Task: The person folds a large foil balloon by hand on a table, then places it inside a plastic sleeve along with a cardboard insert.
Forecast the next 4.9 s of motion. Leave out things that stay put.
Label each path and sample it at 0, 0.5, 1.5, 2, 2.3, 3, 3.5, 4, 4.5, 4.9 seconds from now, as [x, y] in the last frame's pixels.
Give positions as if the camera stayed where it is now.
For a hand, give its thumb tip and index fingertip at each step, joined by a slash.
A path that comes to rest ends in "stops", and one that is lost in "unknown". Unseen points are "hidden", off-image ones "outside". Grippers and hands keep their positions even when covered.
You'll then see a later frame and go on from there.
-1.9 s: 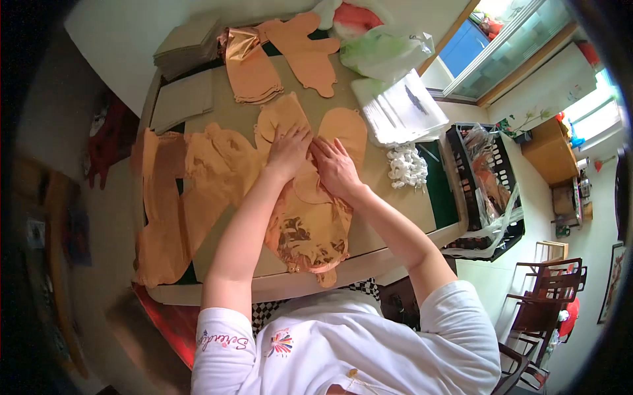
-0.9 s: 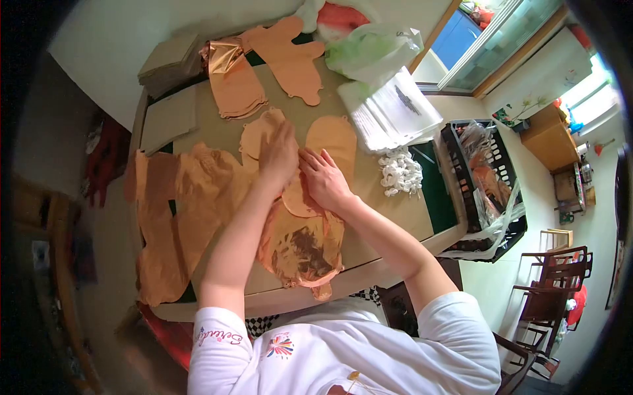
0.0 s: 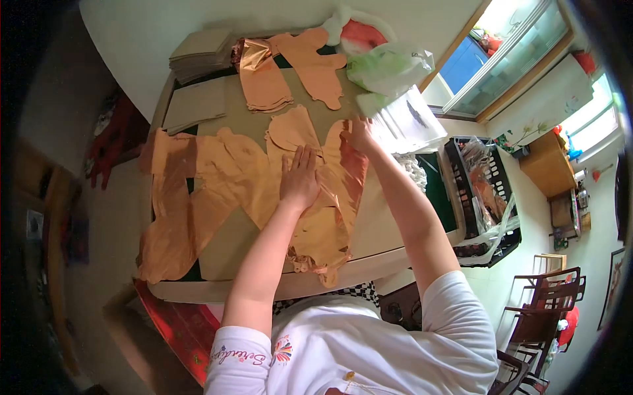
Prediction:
rose-gold foil balloon: [315, 196] [314, 195] [312, 197] [309, 196] [309, 196] [309, 197] [311, 197] [308, 196] [307, 195] [303, 191]
left hand: [316, 171]/[310, 150] [317, 172]/[312, 155] [315, 165]/[311, 153] [274, 152]/[272, 144] [316, 171]/[312, 155] [318, 179]/[311, 161] [319, 179]/[312, 160] [318, 179]/[312, 159] [310, 161]/[318, 148] [301, 136]/[310, 121]
right hand: [345, 130]/[350, 115] [341, 133]/[340, 116] [326, 174]/[320, 155] [325, 176]/[318, 159] [325, 177]/[319, 160] [354, 206]/[332, 199] [372, 239]/[348, 233] [326, 178]/[319, 162] stops

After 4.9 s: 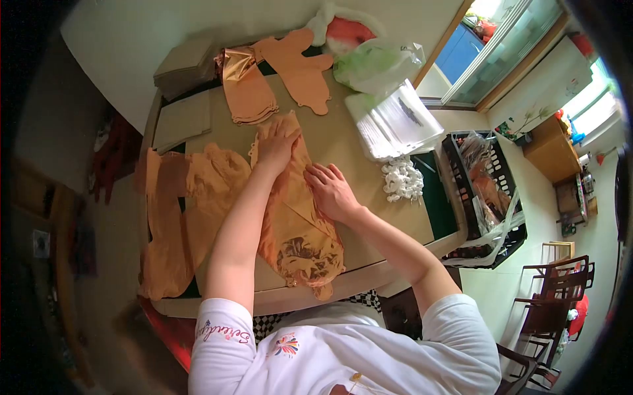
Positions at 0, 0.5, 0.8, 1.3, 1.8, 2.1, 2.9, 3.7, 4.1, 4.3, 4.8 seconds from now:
left hand: [288, 146]/[297, 129] [283, 140]/[289, 123] [294, 151]/[297, 135] [288, 139]/[288, 120] [206, 195]/[200, 187] [222, 191]/[219, 187] [227, 172]/[246, 162] [296, 196]/[281, 173] [297, 196]/[281, 174] [294, 196]/[277, 174] [283, 205]/[274, 184]
right hand: [316, 187]/[308, 173] [316, 189]/[309, 173] [316, 189]/[308, 173] [313, 189]/[308, 172] [313, 189]/[308, 170] [311, 187]/[306, 173] [311, 186]/[307, 172] [312, 186]/[308, 171] [300, 177]/[298, 158] [293, 178]/[292, 160] [291, 180]/[292, 161]

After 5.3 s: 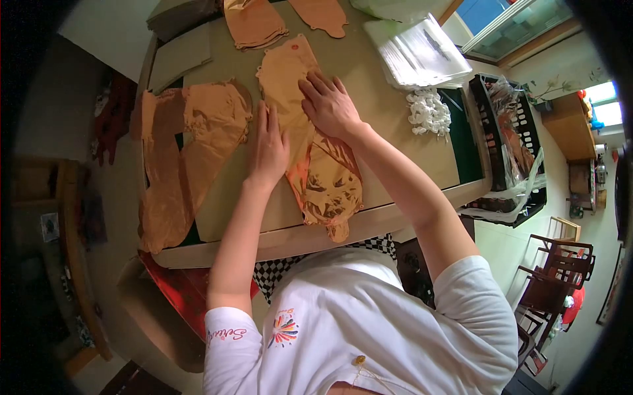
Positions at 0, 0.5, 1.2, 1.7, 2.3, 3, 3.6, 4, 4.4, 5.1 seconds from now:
rose-gold foil balloon: [309, 136] [307, 137] [310, 135] [308, 133] [309, 135] [307, 135] [301, 121] [302, 121] [301, 119] [295, 93]
gray cardboard insert: [181, 55] [181, 55] [181, 55] [181, 55] [181, 55] [181, 55] [179, 55] [181, 55] [184, 53] [205, 65]
left hand: [285, 129]/[272, 107] [291, 127]/[276, 101] [302, 201]/[291, 146] [294, 185]/[282, 150] [283, 136]/[272, 110] [289, 213]/[278, 167] [191, 66]/[190, 56] [199, 67]/[198, 61] [195, 73]/[195, 62] [229, 77]/[234, 73]
right hand: [305, 101]/[304, 81] [302, 105]/[301, 82] [302, 103]/[302, 83] [303, 105]/[301, 83] [303, 105]/[301, 83] [304, 98]/[305, 74] [310, 95]/[311, 65] [309, 96]/[310, 66] [308, 96]/[309, 66] [325, 88]/[331, 60]

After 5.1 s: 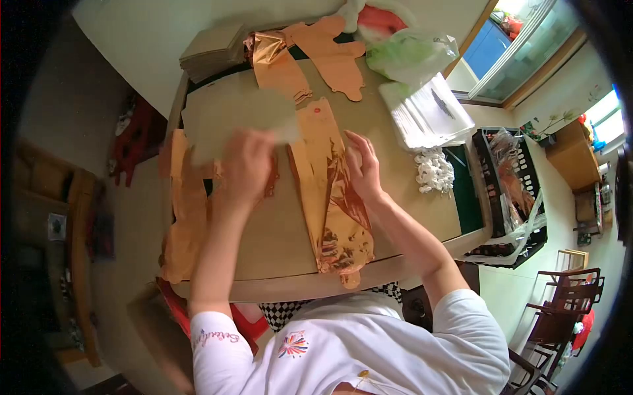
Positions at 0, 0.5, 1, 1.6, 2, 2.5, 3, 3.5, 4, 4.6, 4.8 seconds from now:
rose-gold foil balloon: [329, 193] [329, 193] [329, 193] [329, 193] [329, 193] [320, 155] [320, 161] [337, 221] stops
gray cardboard insert: [242, 123] [330, 198] [329, 201] [329, 199] [328, 200] [333, 199] stops
left hand: [266, 142]/[270, 138] [314, 200]/[302, 177] [322, 188]/[313, 165] [321, 213]/[318, 188] [324, 214]/[318, 188] [324, 214]/[318, 186] [326, 216]/[318, 189] [323, 223]/[319, 195] stops
right hand: [345, 154]/[351, 129] [362, 186]/[365, 156] [337, 205]/[332, 185] [338, 201]/[332, 182] [357, 191]/[348, 173] [345, 149]/[350, 142] [336, 135]/[338, 133] [334, 159]/[325, 149] [324, 191]/[315, 173] [362, 194]/[365, 178] [359, 206]/[362, 184]

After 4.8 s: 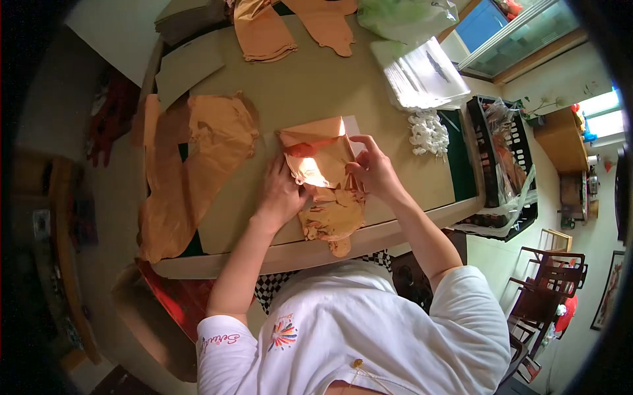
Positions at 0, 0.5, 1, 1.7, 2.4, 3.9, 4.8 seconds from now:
left hand: [312, 186]/[310, 157] [312, 189]/[310, 162] [309, 188]/[301, 157] [304, 161]/[293, 134] [307, 164]/[293, 137] [317, 163]/[293, 134] [327, 170]/[293, 133]
right hand: [349, 166]/[352, 143] [354, 134]/[352, 118] [311, 153]/[299, 135] [317, 159]/[305, 141] [342, 170]/[332, 150] [350, 167]/[359, 152] [351, 155]/[356, 144]

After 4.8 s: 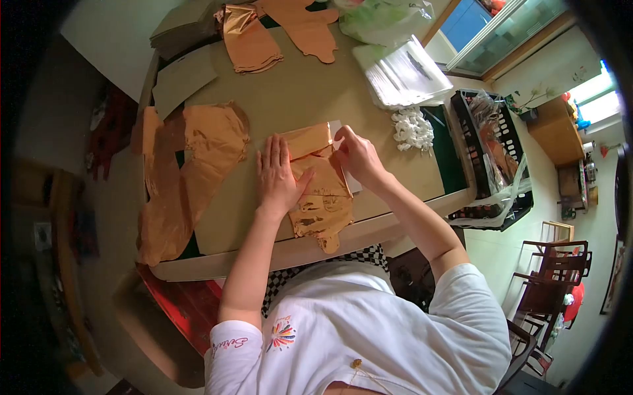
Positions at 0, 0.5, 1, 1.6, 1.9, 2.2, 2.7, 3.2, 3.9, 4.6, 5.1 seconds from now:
rose-gold foil balloon: [315, 182] [315, 182] [316, 182] [313, 166] [315, 167] [311, 138] [307, 144] [307, 140] [303, 140] [303, 136] [298, 131]
gray cardboard insert: [312, 165] [312, 165] [319, 163] [349, 143] [421, 173] [333, 200] [326, 199] [325, 199] [323, 198] [320, 197] [315, 193]
left hand: [314, 169]/[280, 137] [314, 171]/[281, 138] [313, 171]/[282, 137] [313, 153]/[280, 122] [313, 154]/[281, 123] [314, 155]/[281, 123] [277, 131]/[271, 120] [319, 169]/[320, 154] [290, 103]/[277, 116] [289, 150]/[287, 150] [286, 141]/[285, 142]
right hand: [336, 154]/[340, 143] [349, 203]/[339, 184] [339, 124]/[341, 115] [358, 120]/[357, 118] [453, 141]/[448, 138] [368, 162]/[368, 153] [322, 201]/[313, 177] [321, 200]/[316, 177] [320, 200]/[313, 176] [317, 198]/[310, 174] [313, 196]/[306, 172]

